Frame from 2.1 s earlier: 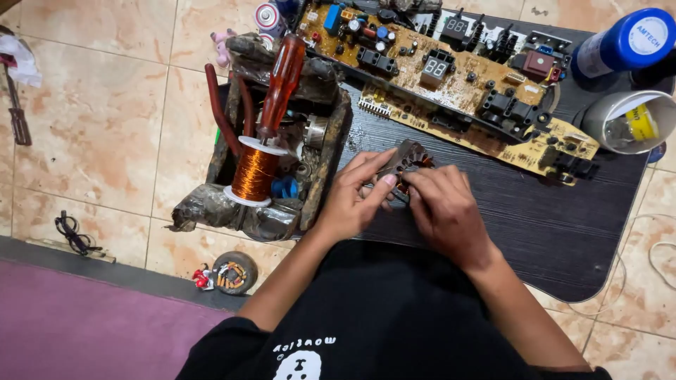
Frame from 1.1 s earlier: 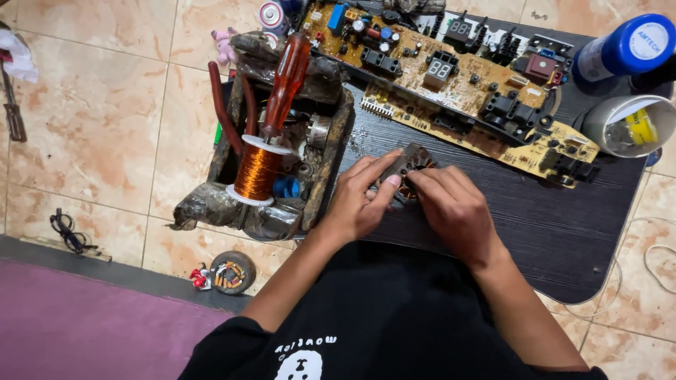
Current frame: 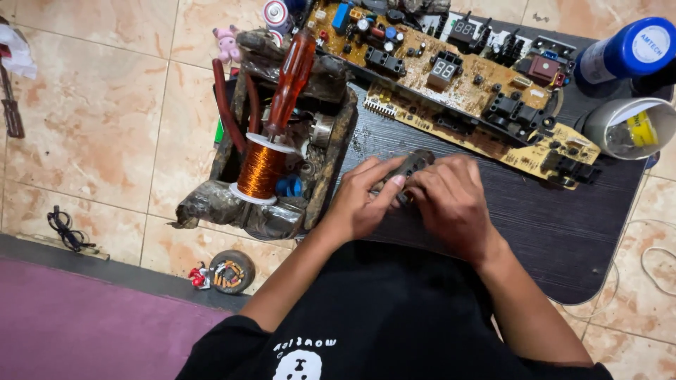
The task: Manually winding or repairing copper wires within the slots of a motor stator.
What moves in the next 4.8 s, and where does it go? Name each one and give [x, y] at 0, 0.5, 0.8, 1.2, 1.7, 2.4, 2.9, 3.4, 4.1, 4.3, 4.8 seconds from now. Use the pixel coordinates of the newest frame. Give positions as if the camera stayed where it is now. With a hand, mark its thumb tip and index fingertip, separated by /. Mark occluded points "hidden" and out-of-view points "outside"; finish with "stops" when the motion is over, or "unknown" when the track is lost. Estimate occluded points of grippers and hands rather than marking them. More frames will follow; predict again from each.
metal motor stator with copper windings: [409, 177] [410, 191] [410, 197] [406, 188] [406, 187] [415, 182] stops
left hand: [400, 179]/[407, 162] [400, 194]/[405, 167] [402, 196]/[408, 177] [389, 186]/[400, 171] [392, 190]/[405, 173] [404, 192]/[404, 157] [404, 185]/[403, 152] [400, 182]/[402, 151] [398, 182]/[400, 153] [399, 181]/[399, 152] [404, 183]/[403, 156]
right hand: [409, 183]/[411, 179] [408, 180]/[410, 179] [414, 182]/[430, 168] [416, 204]/[415, 197] [389, 214]/[407, 193] [399, 207]/[412, 189] [402, 206]/[417, 177] [419, 188]/[414, 183] [416, 175]/[414, 172] [415, 185]/[416, 183] [414, 195]/[411, 191]

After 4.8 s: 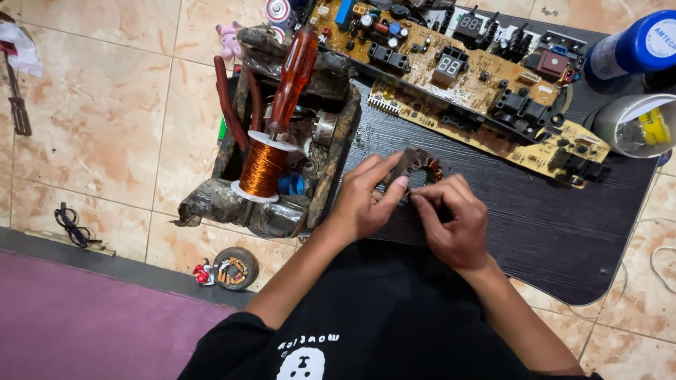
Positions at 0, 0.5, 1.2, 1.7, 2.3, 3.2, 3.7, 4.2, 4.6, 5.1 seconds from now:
metal motor stator with copper windings: [417, 177] [421, 176] [423, 173] [422, 174] [407, 190] [416, 197] [410, 193] [411, 187] [411, 197] [407, 195]
left hand: [405, 182]/[404, 154] [406, 182]/[408, 155] [391, 174]/[398, 152] [403, 178]/[405, 153] [399, 181]/[412, 168] [408, 192]/[415, 172] [401, 182]/[407, 164] stops
right hand: [415, 194]/[412, 190] [427, 183]/[427, 179] [427, 199]/[423, 196] [416, 197]/[416, 195] [407, 177]/[413, 174] [437, 209]/[458, 210] [436, 214]/[433, 198] [419, 246]/[408, 227] [434, 183]/[435, 126] [419, 191]/[420, 170]

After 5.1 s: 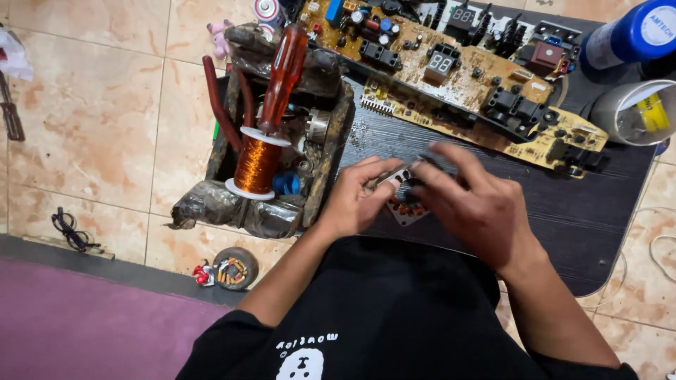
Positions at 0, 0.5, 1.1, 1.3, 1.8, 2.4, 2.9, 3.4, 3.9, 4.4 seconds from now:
metal motor stator with copper windings: [405, 192] [406, 175] [411, 177] [409, 172] [414, 170] [412, 171] [408, 174] [403, 181] [411, 174] [411, 169]
left hand: [395, 178]/[405, 161] [387, 170]/[398, 152] [396, 180]/[405, 153] [399, 178]/[403, 152] [402, 170]/[404, 147] [404, 172]/[404, 149] [395, 174]/[404, 152] [408, 183]/[409, 160] [393, 166]/[402, 155] [397, 174]/[401, 149]
right hand: [416, 188]/[416, 167] [402, 199]/[400, 171] [388, 200]/[406, 181] [406, 197]/[412, 173] [427, 176]/[429, 172] [412, 191]/[410, 189] [407, 164]/[407, 162] [405, 165]/[408, 163] [400, 197]/[406, 168] [394, 193]/[405, 175]

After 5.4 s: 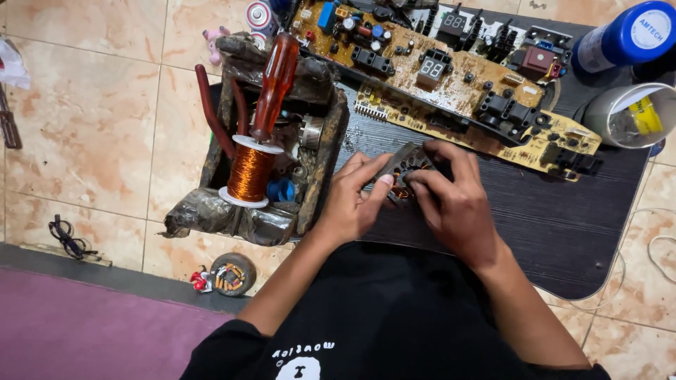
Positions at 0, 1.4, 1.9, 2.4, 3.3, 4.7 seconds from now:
left hand: [388, 178]/[393, 154] [393, 191]/[398, 167] [394, 184]/[399, 168] [389, 184]/[397, 173] [392, 192]/[401, 161] [389, 186]/[404, 159]
right hand: [413, 179]/[409, 175] [403, 169]/[406, 165] [398, 172]/[400, 167] [393, 207]/[401, 184] [388, 213]/[400, 190] [409, 197]/[410, 191]

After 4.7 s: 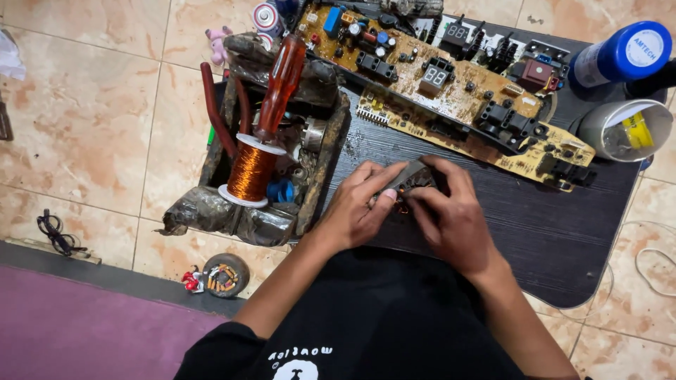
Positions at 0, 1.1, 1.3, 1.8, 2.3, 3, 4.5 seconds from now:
left hand: [390, 188]/[406, 162] [390, 188]/[406, 165] [392, 188]/[403, 165] [392, 196]/[399, 169] [398, 201]/[399, 176] [402, 204]/[405, 183] [384, 181]/[393, 158]
right hand: [409, 199]/[410, 194] [406, 197]/[404, 191] [406, 200]/[404, 192] [399, 206]/[398, 200] [407, 194]/[409, 190] [411, 177]/[407, 172] [404, 203]/[401, 187]

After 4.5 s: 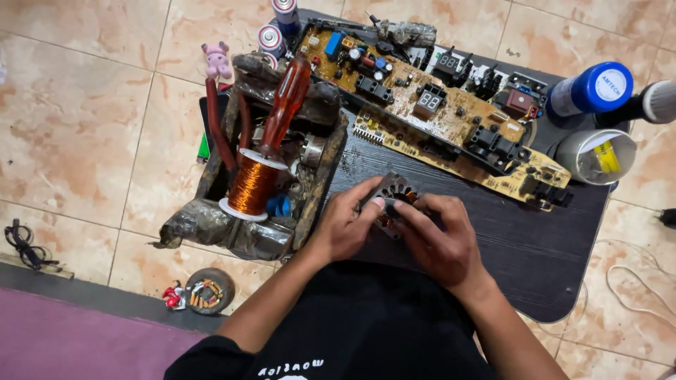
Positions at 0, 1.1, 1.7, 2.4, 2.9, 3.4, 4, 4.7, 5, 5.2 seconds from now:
metal motor stator with copper windings: [394, 204] [399, 206] [400, 213] [400, 207] [399, 207] [401, 208] [396, 205] [392, 208] [400, 217] [399, 219]
left hand: [381, 199]/[389, 177] [378, 213]/[394, 181] [382, 220]/[402, 186] [386, 218]/[400, 186] [388, 215]/[395, 188] [389, 213]/[398, 189] [388, 217]/[393, 188] [386, 217]/[392, 187] [380, 211]/[395, 195] [394, 226]/[401, 194]
right hand: [400, 220]/[399, 205] [386, 237]/[394, 206] [384, 240]/[395, 215] [409, 217]/[413, 211] [412, 215]/[409, 213] [416, 216]/[412, 212] [399, 217]/[396, 214] [406, 192]/[408, 187] [399, 195]/[398, 189] [397, 201]/[395, 195]

